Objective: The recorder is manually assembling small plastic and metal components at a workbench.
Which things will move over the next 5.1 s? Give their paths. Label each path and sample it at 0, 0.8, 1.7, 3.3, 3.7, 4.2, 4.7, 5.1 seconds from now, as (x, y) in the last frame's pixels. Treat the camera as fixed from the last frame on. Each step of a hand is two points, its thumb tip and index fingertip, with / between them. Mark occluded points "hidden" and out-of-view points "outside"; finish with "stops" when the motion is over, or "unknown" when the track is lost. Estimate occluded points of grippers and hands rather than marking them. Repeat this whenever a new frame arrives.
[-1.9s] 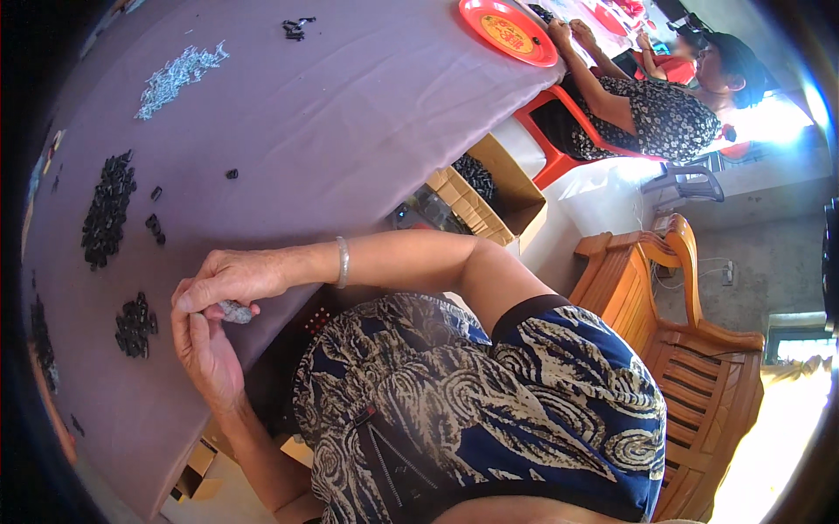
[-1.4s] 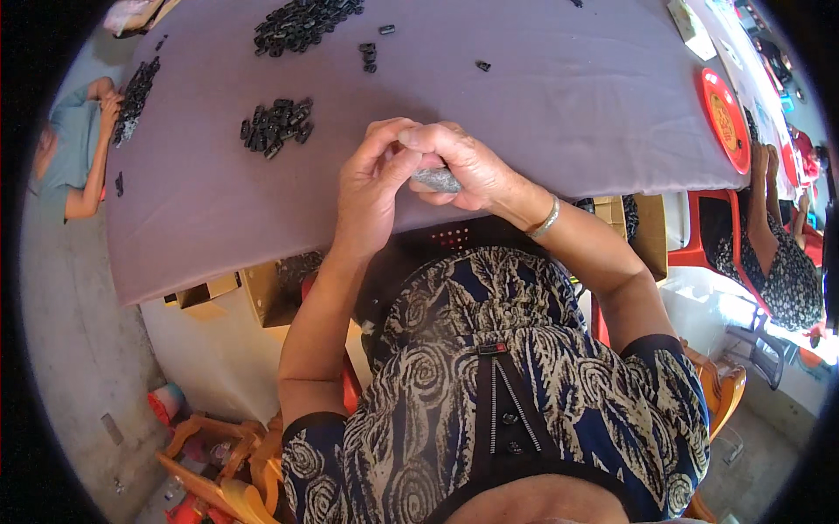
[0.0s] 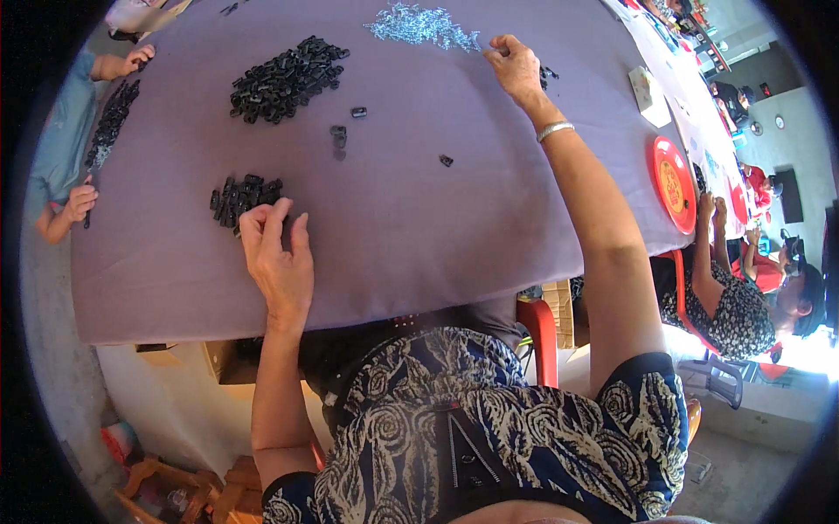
small pick tool with gray wrapped handle: hidden hidden hidden (481, 124) (426, 189) hidden hidden hidden
bunch of small metal springs: hidden (469, 41) (463, 124) (427, 149) stops
left hand: (295, 217)/(282, 201) (299, 231)/(292, 220) (301, 206)/(293, 194) (335, 214)/(333, 195) (300, 201)/(299, 185) (307, 200)/(307, 184) (313, 199)/(312, 185) (323, 201)/(323, 189)
right hand: (484, 52)/(493, 45) (476, 23)/(480, 27) (466, 110)/(474, 117) (474, 111)/(475, 110) (416, 174)/(416, 171) (348, 143)/(345, 134) (356, 127)/(354, 115) (348, 131)/(354, 121)

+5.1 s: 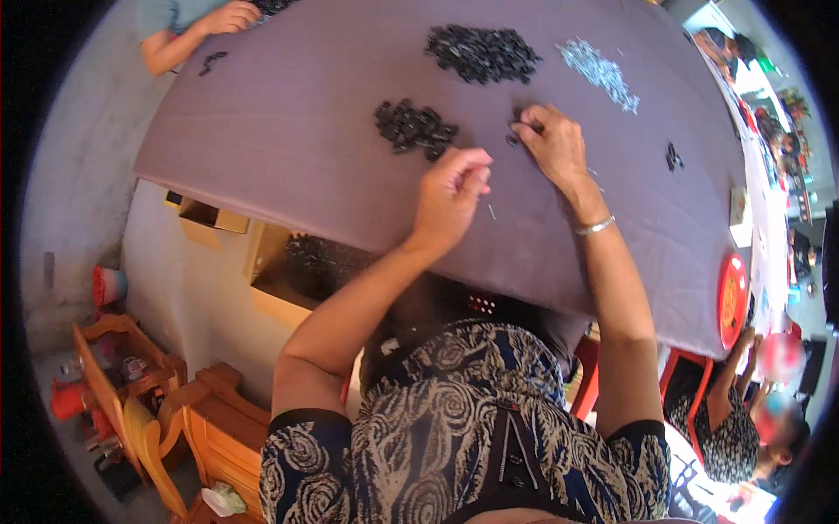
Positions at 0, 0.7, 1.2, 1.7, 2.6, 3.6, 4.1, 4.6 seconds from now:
small pick tool with gray wrapped handle: hidden hidden (520, 112) (515, 151) (516, 211) (544, 190) (539, 194) (529, 188)
black plastic housing: (518, 117) (496, 125) (496, 139) (497, 158) (480, 154) (506, 184) (508, 194) (503, 181)
small metal spring: (492, 211) (492, 211) (492, 211) (492, 211) (492, 211) (517, 184) (515, 194) hidden
left hand: (484, 172)/(489, 162) (485, 174)/(490, 163) (485, 171)/(486, 161) (487, 168)/(487, 144) (479, 158)/(482, 143) (501, 186)/(508, 175) (505, 196)/(511, 190) (493, 184)/(500, 173)
right hand: (519, 127)/(527, 122) (502, 126)/(516, 122) (513, 122)/(509, 105) (502, 156)/(497, 144) (502, 216)/(504, 207) (533, 191)/(536, 183) (534, 198)/(532, 190) (513, 186)/(513, 179)

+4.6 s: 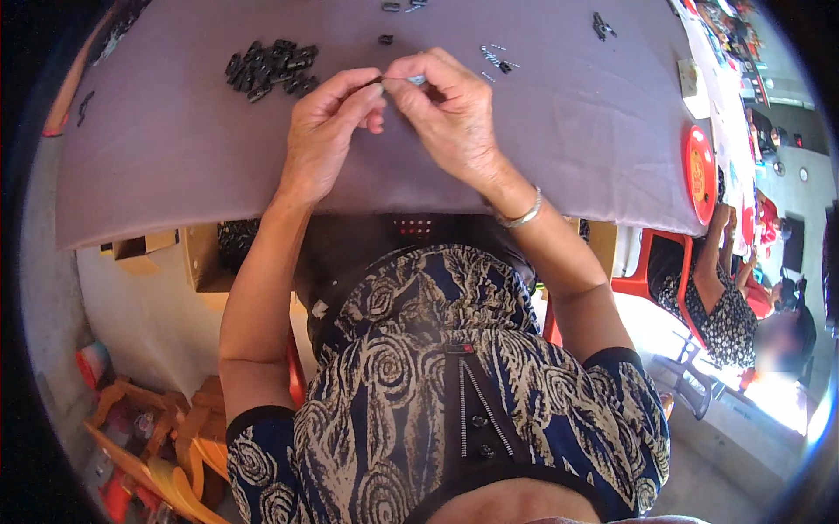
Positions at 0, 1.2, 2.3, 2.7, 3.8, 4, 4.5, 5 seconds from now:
small pick tool with gray wrapped handle: (417, 81) hidden (424, 98) (425, 100) (423, 103) (423, 104) (420, 108) (414, 114)
black plastic housing: (375, 83) (398, 96) stops
small black plastic plunger: (505, 67) (503, 65) (412, 91) stops
left hand: (373, 90)/(382, 77) (394, 101)/(404, 94) stops
right hand: (397, 85)/(394, 77) (513, 68)/(510, 55) (426, 91)/(411, 91) (427, 91)/(414, 88) (424, 89)/(415, 90) (424, 87)/(413, 90) (416, 92)/(411, 96) (410, 97)/(412, 99)

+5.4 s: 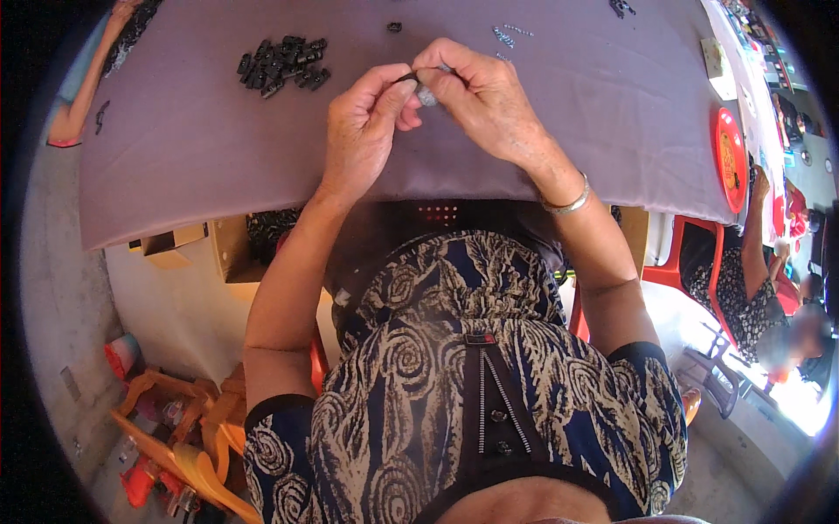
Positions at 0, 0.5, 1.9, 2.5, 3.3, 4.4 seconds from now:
small pick tool with gray wrapped handle: (429, 93) (442, 100) (426, 158) (491, 72) hidden (435, 62)
black plastic housing: (408, 79) (416, 75) (300, 77) hidden hidden hidden
black plastic housing: hidden outside outside outside outside (416, 79)
left hand: (405, 84)/(414, 74) (410, 87)/(415, 72) (315, 74)/(308, 62) (357, 79)/(355, 64) (398, 93)/(393, 80) (414, 88)/(410, 57)
right hand: (430, 74)/(427, 71) (443, 47)/(438, 83) (387, 133)/(418, 141) (477, 52)/(478, 62) outside (436, 85)/(419, 47)

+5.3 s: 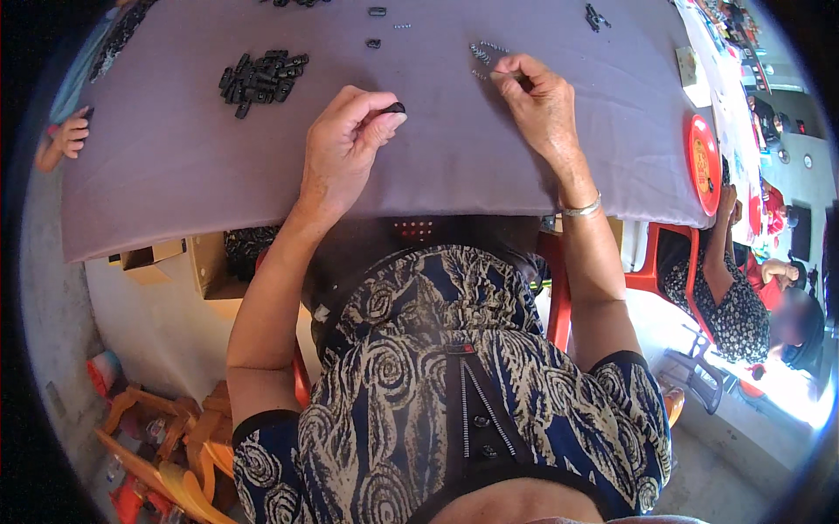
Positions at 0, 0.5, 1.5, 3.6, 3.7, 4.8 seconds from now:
small pick tool with gray wrapped handle: (520, 81) (502, 82) (448, 91) hidden hidden (408, 94)
black plastic housing: (395, 109) (398, 111) (397, 109) hidden hidden (380, 95)
small black plastic plunger: (374, 43) (374, 43) (374, 43) (377, 48) (376, 48) (393, 89)
small metal spring: (478, 73) (478, 73) (412, 106) hidden hidden hidden
right hand: (502, 76)/(500, 70) (489, 80)/(489, 74) (431, 104)/(427, 96) (388, 45)/(387, 34) (389, 46)/(388, 35) (408, 83)/(399, 80)

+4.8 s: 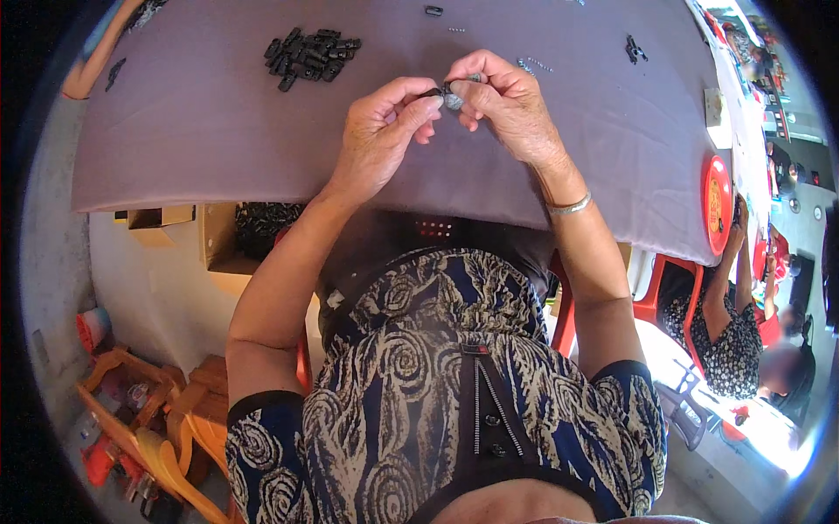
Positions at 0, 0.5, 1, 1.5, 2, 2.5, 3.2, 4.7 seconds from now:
small pick tool with gray wrapped handle: (456, 97) (458, 104) (461, 111) (459, 120) (451, 121) (451, 119) (474, 136) (468, 138)
black plastic housing: (431, 93) (432, 98) (438, 104) (439, 108) (437, 105) (443, 103) (460, 104) (328, 71)
left hand: (434, 102)/(440, 93) (436, 109)/(442, 95) (439, 113)/(445, 101) (438, 116)/(445, 106) (436, 114)/(441, 104) (437, 112)/(441, 99) (454, 117)/(463, 99) (339, 75)/(336, 58)
right hand: (458, 86)/(450, 82) (457, 93)/(448, 89) (459, 100)/(455, 100) (459, 111)/(460, 110) (452, 102)/(456, 105) (470, 107)/(463, 99) (483, 91)/(460, 126) (436, 140)/(454, 150)

